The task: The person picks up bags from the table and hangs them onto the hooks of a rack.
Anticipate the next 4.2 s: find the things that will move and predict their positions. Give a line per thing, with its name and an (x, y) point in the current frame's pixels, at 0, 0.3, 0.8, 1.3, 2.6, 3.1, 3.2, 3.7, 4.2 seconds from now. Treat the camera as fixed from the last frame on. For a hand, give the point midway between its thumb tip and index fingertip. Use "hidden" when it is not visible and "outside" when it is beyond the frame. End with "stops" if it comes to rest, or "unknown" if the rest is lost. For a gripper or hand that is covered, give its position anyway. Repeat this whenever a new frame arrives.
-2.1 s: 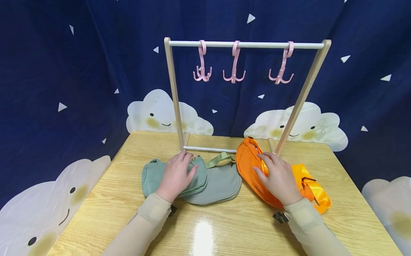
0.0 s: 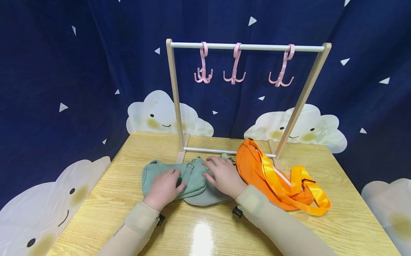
green suede shoulder bag: (173, 180) (173, 180) (173, 180) (174, 181) (174, 183) (175, 185) (175, 186) (178, 188) (179, 189)
left hand: (185, 182) (185, 186) (185, 188) (184, 190) (187, 188) (186, 179) (185, 177) (181, 170) (181, 165)
right hand: (204, 169) (198, 171) (193, 177) (191, 181) (191, 185) (195, 176) (195, 174) (199, 167) (201, 161)

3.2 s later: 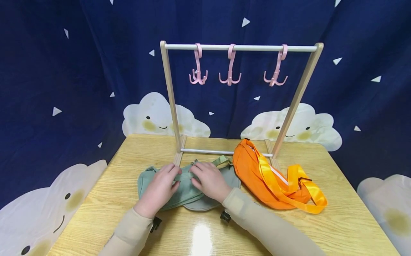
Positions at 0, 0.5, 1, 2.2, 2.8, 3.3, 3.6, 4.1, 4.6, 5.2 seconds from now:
green suede shoulder bag: (172, 188) (175, 190) (176, 191) (176, 190) (177, 188) (179, 187) (180, 187) (182, 186) (183, 184) (188, 170)
left hand: (182, 178) (178, 172) (177, 166) (177, 154) (176, 146) (177, 139) (177, 133) (178, 124) (180, 118) (181, 109)
right hand: (192, 175) (196, 168) (198, 162) (200, 152) (202, 145) (203, 137) (203, 132) (202, 125) (204, 120) (205, 112)

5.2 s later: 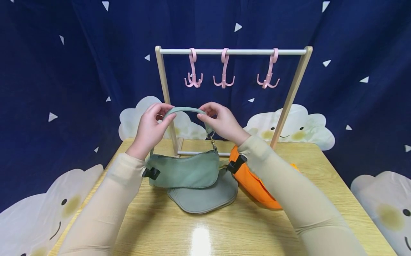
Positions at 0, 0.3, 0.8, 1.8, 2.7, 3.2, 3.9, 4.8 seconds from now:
green suede shoulder bag: (185, 172) (191, 163) (192, 161) (195, 155) (199, 151) (201, 149) stops
left hand: (176, 112) (178, 107) (181, 97) (186, 89) (192, 89) stops
right hand: (200, 114) (201, 109) (204, 98) (207, 87) (209, 84) (209, 82) stops

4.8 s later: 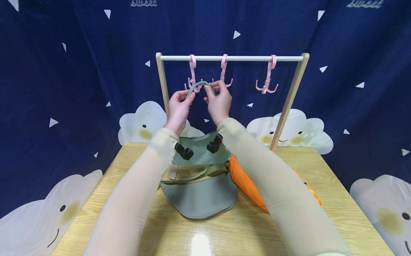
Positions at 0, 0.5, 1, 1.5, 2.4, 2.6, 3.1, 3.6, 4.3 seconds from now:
left hand: (194, 92) (193, 94) (190, 93) (190, 94) (189, 93) (189, 93) (190, 95) (190, 97) (189, 104)
right hand: (209, 86) (208, 90) (206, 91) (205, 91) (203, 89) (204, 88) (205, 90) (204, 93) (203, 101)

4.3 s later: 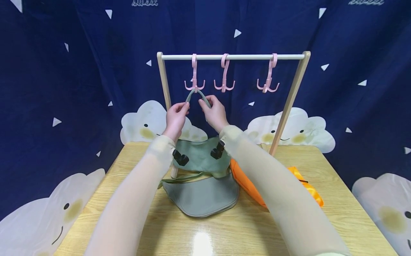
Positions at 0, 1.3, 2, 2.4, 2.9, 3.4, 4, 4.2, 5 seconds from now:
left hand: (190, 103) (186, 133) (185, 158) (191, 165) (198, 176) (196, 181) (189, 179) (188, 180) (185, 180)
right hand: (204, 101) (234, 121) (252, 149) (250, 161) (239, 171) (227, 175) (223, 173) stops

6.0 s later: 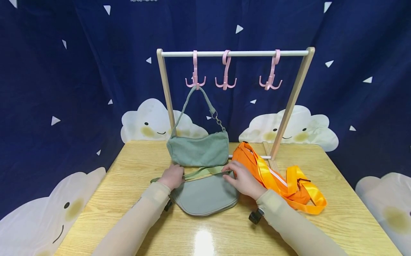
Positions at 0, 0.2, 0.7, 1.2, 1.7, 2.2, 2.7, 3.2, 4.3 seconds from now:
left hand: (185, 179) (184, 177) (183, 174) (184, 172) (186, 173) (191, 171) (196, 172) (199, 173) (200, 175)
right hand: (224, 174) (224, 175) (224, 176) (223, 176) (221, 176) (219, 176) (213, 174) (203, 174) (201, 178)

